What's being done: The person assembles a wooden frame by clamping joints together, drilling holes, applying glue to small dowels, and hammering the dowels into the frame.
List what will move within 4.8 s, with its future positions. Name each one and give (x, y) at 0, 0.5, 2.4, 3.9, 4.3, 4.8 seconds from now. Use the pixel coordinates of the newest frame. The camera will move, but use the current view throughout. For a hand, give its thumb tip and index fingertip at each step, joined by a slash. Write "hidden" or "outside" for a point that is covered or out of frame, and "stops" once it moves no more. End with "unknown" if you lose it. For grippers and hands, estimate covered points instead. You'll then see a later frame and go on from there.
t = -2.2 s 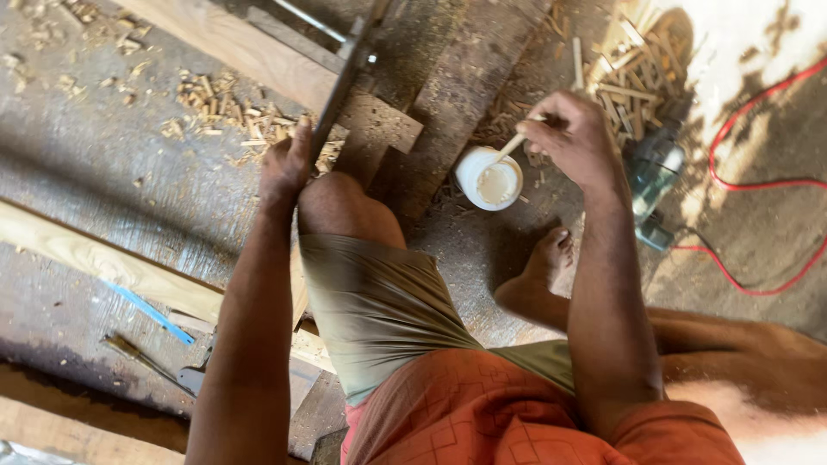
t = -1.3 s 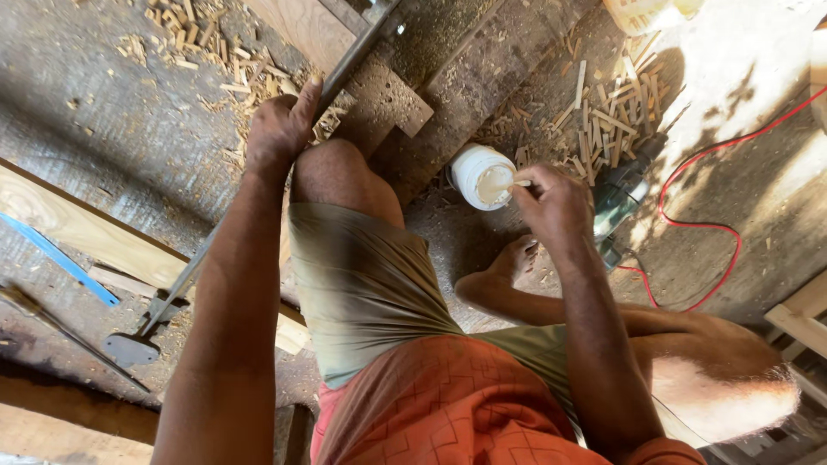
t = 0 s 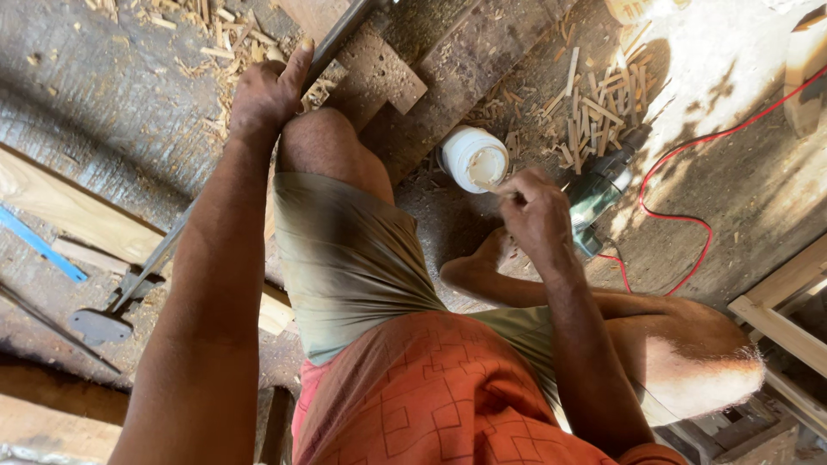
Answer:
pale wooden dowel: (491, 187) (489, 178) (194, 124) (176, 118) (181, 96) hidden
heavy hammer with dark handle: hidden hidden outside outside (498, 32) (580, 127)
left hand: (307, 52)/(293, 88) (309, 48)/(299, 79) (205, 138)/(204, 153) (184, 134)/(191, 146) (177, 118)/(176, 117) (371, 40)/(373, 34)
right hand: (501, 197)/(501, 193) (497, 187)/(494, 176) outside outside (458, 74)/(476, 53) (530, 170)/(547, 156)

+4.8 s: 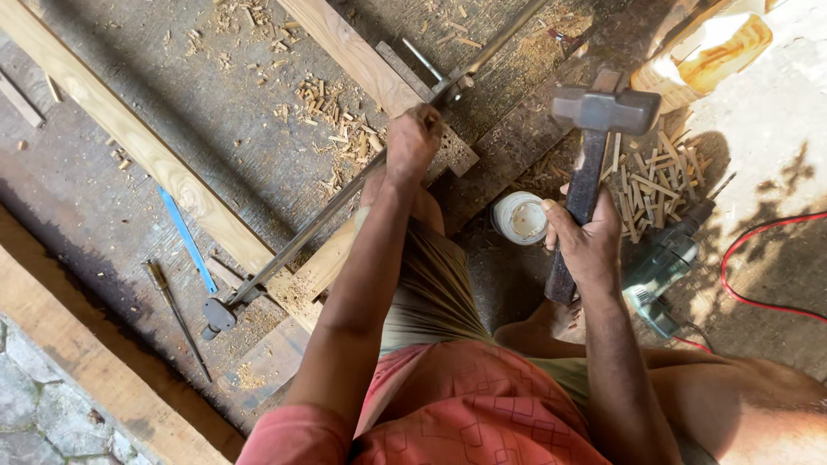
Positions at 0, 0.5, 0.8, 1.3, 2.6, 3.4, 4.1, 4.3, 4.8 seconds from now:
pale wooden dowel: hidden hidden hidden hidden hidden (458, 119) (450, 114) (441, 118) (455, 144)
heavy hammer with dark handle: (587, 168) (576, 167) (555, 166) (512, 149) (476, 116) (601, 194) (573, 210) (568, 210) (567, 214)
left hand: (434, 122)/(436, 119) (435, 125)/(441, 125) (446, 129)/(447, 122) (449, 128)/(452, 126) (449, 133)/(451, 126) (450, 125)/(455, 112) (459, 124)/(470, 118) (457, 122)/(466, 117) (486, 148)/(499, 136)
right hand: (548, 203)/(563, 193) (540, 205)/(556, 195) (526, 204)/(540, 199) (504, 191)/(518, 182) (486, 150)/(502, 137) (569, 216)/(599, 202) (541, 243)/(562, 225) (535, 244)/(554, 231) (526, 248)/(544, 243)

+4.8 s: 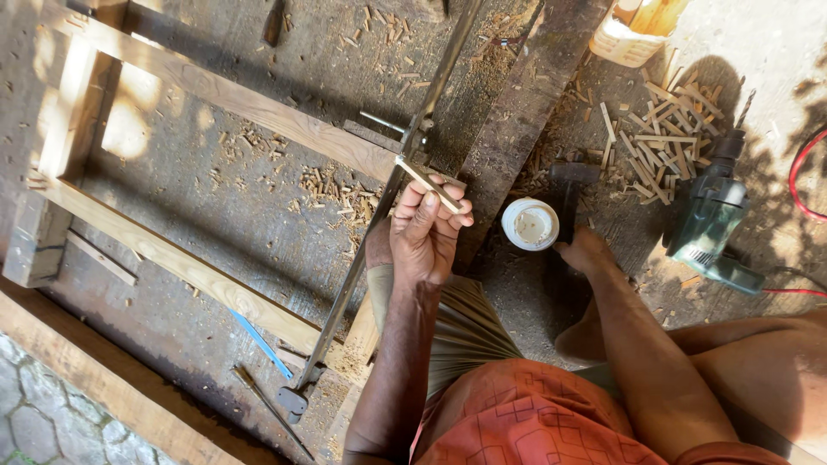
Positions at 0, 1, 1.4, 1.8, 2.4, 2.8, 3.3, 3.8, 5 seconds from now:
pale wooden dowel: (429, 185) (459, 220) (460, 220) (468, 183) (576, 164) (580, 110) stops
heavy hammer with dark handle: (570, 205) (566, 204) (567, 206) (580, 181) stops
pale wooden dowel: hidden hidden hidden hidden hidden hidden hidden (699, 52) (617, 104)
left hand: (430, 195)/(438, 180) (486, 245)/(471, 226) (481, 239)/(473, 221) (486, 198)/(485, 191) (489, 199)/(488, 206) (483, 202)/(485, 204) (480, 197)/(480, 203) (479, 208)/(481, 209) (478, 182)/(482, 190)
right hand: (555, 246)/(575, 234) (549, 242)/(557, 233) (559, 232)/(574, 224) (522, 196)/(516, 186) (566, 189)/(569, 195) (595, 155)/(601, 158) (644, 98)/(641, 120) (688, 66)/(691, 68) (629, 119)/(626, 114)

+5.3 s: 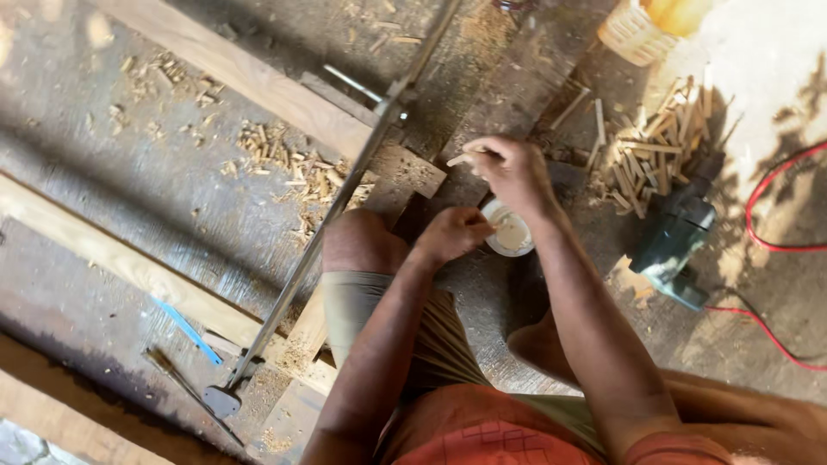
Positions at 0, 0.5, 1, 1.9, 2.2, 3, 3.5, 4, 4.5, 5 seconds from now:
heavy hammer with dark handle: (563, 181) (563, 181) (563, 181) (563, 181) (563, 181) (549, 207) (565, 206) (468, 169) (430, 182) (438, 186)
pale wooden dowel: (461, 159) (501, 185) (511, 231) (515, 241) (519, 236) hidden hidden hidden hidden hidden
left hand: (491, 225)/(485, 230) (470, 204)/(472, 197) (473, 200)/(474, 194) (478, 195)/(478, 190) (518, 234)/(528, 217) (396, 151)/(396, 152) (391, 152)/(393, 152) (398, 155)/(395, 152) (396, 157)/(391, 147) (344, 162)/(336, 152)
right hand: (473, 158)/(469, 149) (512, 174)/(509, 178) (510, 235)/(512, 231) (528, 242)/(524, 241) (530, 234)/(526, 231) (530, 252)/(555, 236) (550, 242)/(560, 235) (479, 215)/(495, 206) (442, 219)/(460, 192) (444, 228)/(463, 202)

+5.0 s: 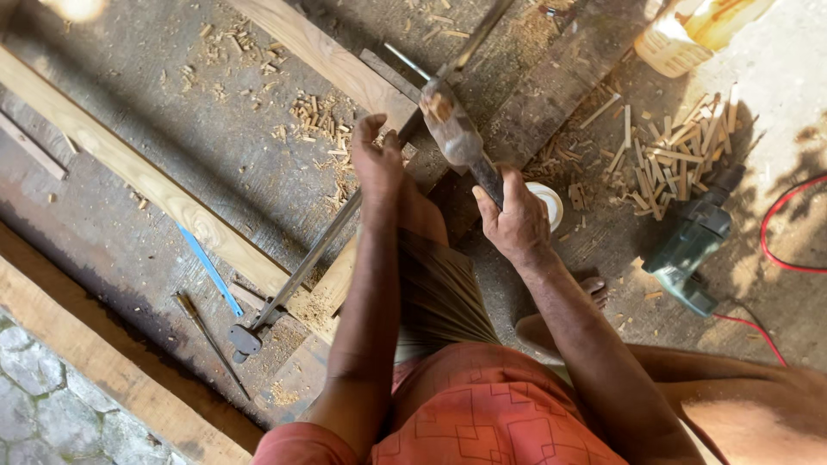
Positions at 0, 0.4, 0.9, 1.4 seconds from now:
left hand: (389, 135)/(383, 126) (367, 166)/(365, 188) (373, 167)/(367, 189) (373, 161)/(367, 186)
right hand: (477, 192)/(496, 171) (471, 201)/(488, 182) stops

